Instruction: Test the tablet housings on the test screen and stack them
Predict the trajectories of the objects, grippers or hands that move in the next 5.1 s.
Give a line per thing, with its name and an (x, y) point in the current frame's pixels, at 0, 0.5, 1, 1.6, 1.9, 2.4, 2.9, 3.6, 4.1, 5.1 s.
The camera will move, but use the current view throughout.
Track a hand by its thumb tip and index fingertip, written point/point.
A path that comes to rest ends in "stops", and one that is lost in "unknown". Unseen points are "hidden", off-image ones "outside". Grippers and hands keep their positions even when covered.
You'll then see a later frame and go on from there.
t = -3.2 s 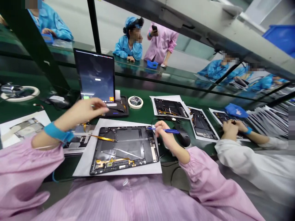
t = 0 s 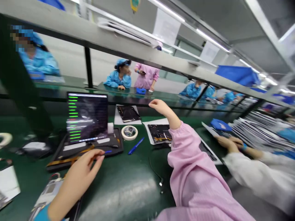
black tablet housing on white sheet: (160, 133) (160, 133) (165, 133) (167, 134) (171, 130) (142, 187) (117, 206) (126, 194) stops
orange flex test cable: hidden hidden hidden hidden hidden hidden hidden hidden (105, 166) (107, 187)
left hand: (104, 157)/(104, 154) (108, 160)/(105, 158) (108, 161)/(106, 158) (108, 161)/(107, 159) (109, 161)/(107, 159) (73, 204)/(98, 162) (82, 205)/(86, 199) (94, 154)/(98, 147) (110, 170)/(113, 167) (103, 187)/(108, 187)
right hand: (150, 105)/(151, 106) (174, 128)/(176, 127) (179, 125)/(182, 124) (179, 127)/(181, 127) (183, 117)/(185, 117) (185, 142)/(186, 144) (159, 190)/(154, 185) unknown

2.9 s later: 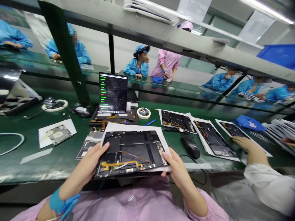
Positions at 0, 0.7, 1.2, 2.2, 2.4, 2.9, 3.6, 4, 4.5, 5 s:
black tablet housing on white sheet: (132, 152) (138, 148) stops
orange flex test cable: hidden hidden (126, 129) (127, 145) (127, 146) (127, 146) (121, 143) (120, 142) hidden hidden
left hand: (111, 144)/(113, 145) (117, 120)/(120, 116) (128, 131)/(130, 131) (123, 142)/(126, 144) (123, 142)/(126, 145) (124, 144)/(126, 146) (126, 120)/(127, 116) (126, 111)/(126, 104) (143, 131)/(139, 132) (146, 131)/(140, 135)

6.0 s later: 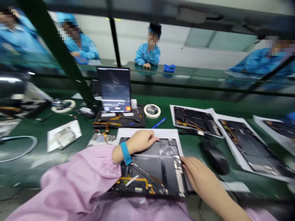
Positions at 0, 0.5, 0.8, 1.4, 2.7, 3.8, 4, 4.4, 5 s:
black cable with straight plug: (182, 161) (181, 161) (187, 163) (182, 163) (180, 157) (179, 156) (181, 158) (182, 160) (187, 156)
left hand: (158, 138)/(151, 141) (158, 138)/(150, 141) (157, 140)/(149, 143) (158, 140)/(149, 143) (105, 108)/(104, 103) unknown
right hand: (185, 166)/(177, 159) (184, 164)/(177, 158) (191, 164)/(185, 158) (186, 165)/(180, 158) (182, 164)/(178, 155) (182, 163)/(178, 155) (182, 163)/(179, 155) (184, 162)/(178, 157) (188, 159)/(185, 155)

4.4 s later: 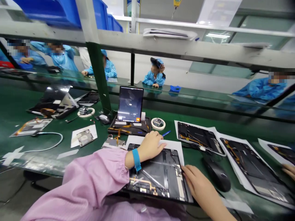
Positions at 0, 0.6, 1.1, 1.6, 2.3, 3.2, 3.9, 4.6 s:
black tablet housing on white sheet: (156, 173) (148, 170) (149, 171) (148, 171) (148, 171) (153, 168) (152, 167) (151, 169)
black cable with angled plug: (187, 145) (187, 145) (187, 145) (187, 145) (175, 155) (186, 172) (181, 163) (180, 155)
black cable with straight plug: (183, 171) (188, 168) (190, 183) (197, 195) hidden hidden hidden hidden
black computer mouse: (217, 173) (217, 173) (217, 173) (217, 173) (217, 173) (211, 165) stops
left hand: (163, 139)/(160, 138) (162, 143)/(155, 148) (162, 145)/(154, 149) (162, 145)/(155, 149) (162, 145)/(155, 150) (163, 144)/(157, 148) (163, 145)/(156, 150) (162, 146)/(155, 150)
right hand: (185, 172)/(179, 167) (189, 171)/(186, 166) (188, 180)/(182, 170) (196, 171)/(193, 163) (179, 162)/(181, 167) (207, 166)/(211, 157) (186, 165)/(186, 167) (188, 167)/(186, 167)

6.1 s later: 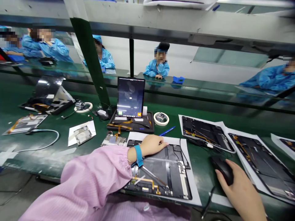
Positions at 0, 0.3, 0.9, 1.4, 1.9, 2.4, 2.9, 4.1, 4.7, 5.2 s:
black tablet housing on white sheet: (158, 169) (158, 169) (158, 169) (158, 169) (158, 169) (158, 169) (158, 169) (149, 166) (163, 115) (168, 101)
blue pen: (167, 131) (167, 131) (167, 131) (163, 132) (213, 155) (196, 159) (200, 159) (163, 129) stops
orange flex test cable: hidden hidden hidden (132, 153) (132, 153) (139, 157) (137, 155) (135, 131) (126, 120) (131, 120)
black cable with angled plug: (184, 156) (184, 156) (183, 150) (178, 158) stops
left hand: (168, 144)/(161, 147) (168, 144)/(161, 147) (168, 144)/(161, 147) (124, 107)/(124, 103) (123, 112)/(119, 109) (143, 161)/(138, 156) (138, 158)/(137, 159) (141, 130)/(138, 131) (130, 115)/(128, 118) (137, 120)/(135, 122)
right hand: (218, 170)/(226, 159) (216, 170)/(224, 158) (190, 168)/(186, 170) (169, 131)/(168, 132) (192, 147)/(191, 146) (181, 155)/(183, 158) (184, 154)/(185, 158) (155, 143)/(158, 137) (180, 108)/(178, 110) (176, 95)/(179, 94)

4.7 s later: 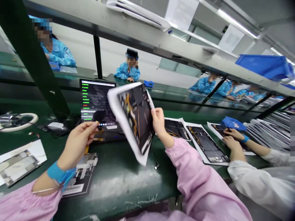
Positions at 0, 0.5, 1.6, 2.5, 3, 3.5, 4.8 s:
black tablet housing on white sheet: (137, 120) (141, 104) (132, 105) stops
black tablet housing on white sheet: (176, 130) (176, 130) (172, 129) (171, 120) (148, 143) hidden (125, 168)
orange flex test cable: (94, 131) (102, 128) (111, 137) (112, 138) (98, 141) (79, 143) (113, 153)
left hand: (100, 123)/(98, 127) (110, 128)/(107, 130) (117, 137)/(115, 137) (119, 139)/(117, 140) unknown
right hand: (152, 110)/(151, 112) (148, 97)/(150, 96) (178, 120)/(179, 118) (169, 107)/(169, 108) (137, 116)/(141, 117) unknown

